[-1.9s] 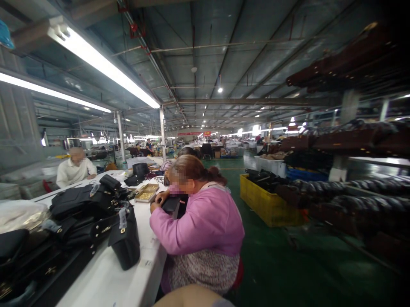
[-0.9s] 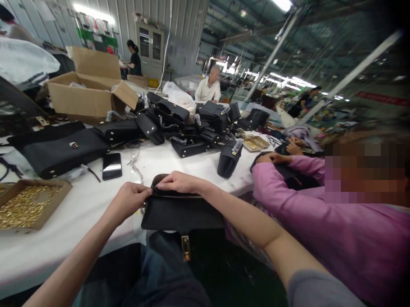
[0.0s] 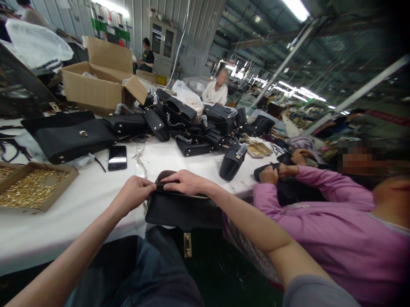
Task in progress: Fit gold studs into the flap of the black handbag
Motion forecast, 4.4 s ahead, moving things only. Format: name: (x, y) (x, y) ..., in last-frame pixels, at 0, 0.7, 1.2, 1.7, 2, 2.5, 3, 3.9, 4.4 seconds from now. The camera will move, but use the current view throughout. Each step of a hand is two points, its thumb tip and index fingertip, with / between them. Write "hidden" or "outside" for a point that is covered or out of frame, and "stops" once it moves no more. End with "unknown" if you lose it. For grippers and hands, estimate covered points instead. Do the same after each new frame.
left hand: (157, 187)/(153, 196) (154, 189)/(154, 193) (153, 189)/(156, 191) (154, 192)/(153, 196) (157, 191)/(156, 195) (160, 188)/(158, 189) (159, 188)/(157, 191) (158, 188)/(157, 192) (156, 191)/(156, 195)

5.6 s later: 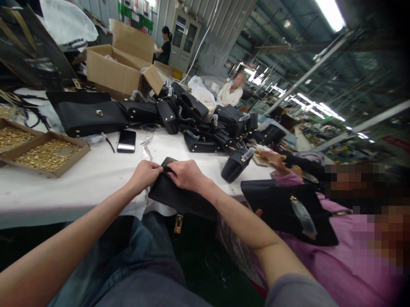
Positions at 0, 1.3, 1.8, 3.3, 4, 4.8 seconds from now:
left hand: (163, 170)/(160, 177) (162, 171)/(158, 177) (163, 169)/(156, 178) (168, 174)/(168, 175) (166, 176)/(166, 173) (164, 178)/(166, 175)
right hand: (168, 174)/(170, 171) (168, 174)/(165, 170) (168, 171)/(164, 162) (172, 173)/(168, 165) (170, 169)/(173, 178) (166, 177)/(163, 177)

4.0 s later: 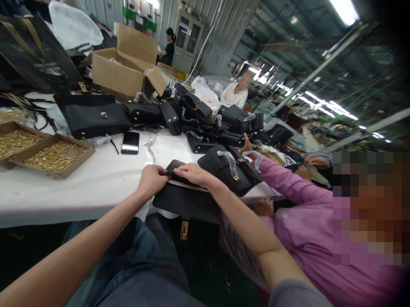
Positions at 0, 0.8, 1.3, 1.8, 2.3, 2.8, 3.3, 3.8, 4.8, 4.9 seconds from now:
right hand: (173, 171)/(176, 179) (169, 179)/(166, 179) (169, 178)/(167, 179) (170, 177)/(170, 179) (171, 178)/(168, 177) stops

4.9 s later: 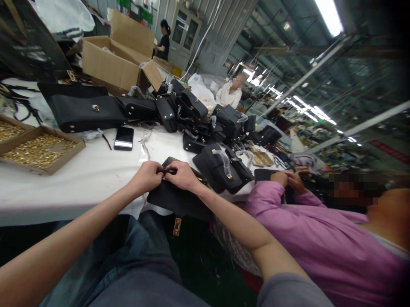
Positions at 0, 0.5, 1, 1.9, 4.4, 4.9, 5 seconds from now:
right hand: (167, 174)/(164, 172) (167, 174)/(164, 172) (166, 173)/(164, 170) (168, 173)/(165, 172) outside outside outside

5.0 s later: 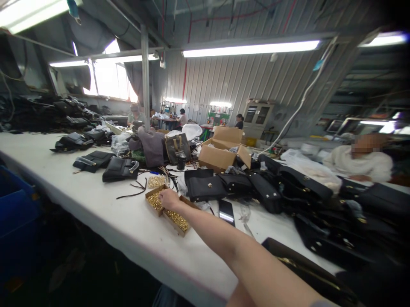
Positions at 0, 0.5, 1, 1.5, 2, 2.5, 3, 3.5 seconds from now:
small gold stud: hidden (204, 202) (278, 255) (275, 266) (275, 266) hidden hidden hidden
right hand: (159, 198)/(160, 200) (203, 203)/(203, 198) (283, 261)/(274, 249) (282, 269)/(277, 268) (282, 268)/(278, 270) (278, 269)/(275, 271) (276, 269)/(273, 270) (274, 269)/(274, 271)

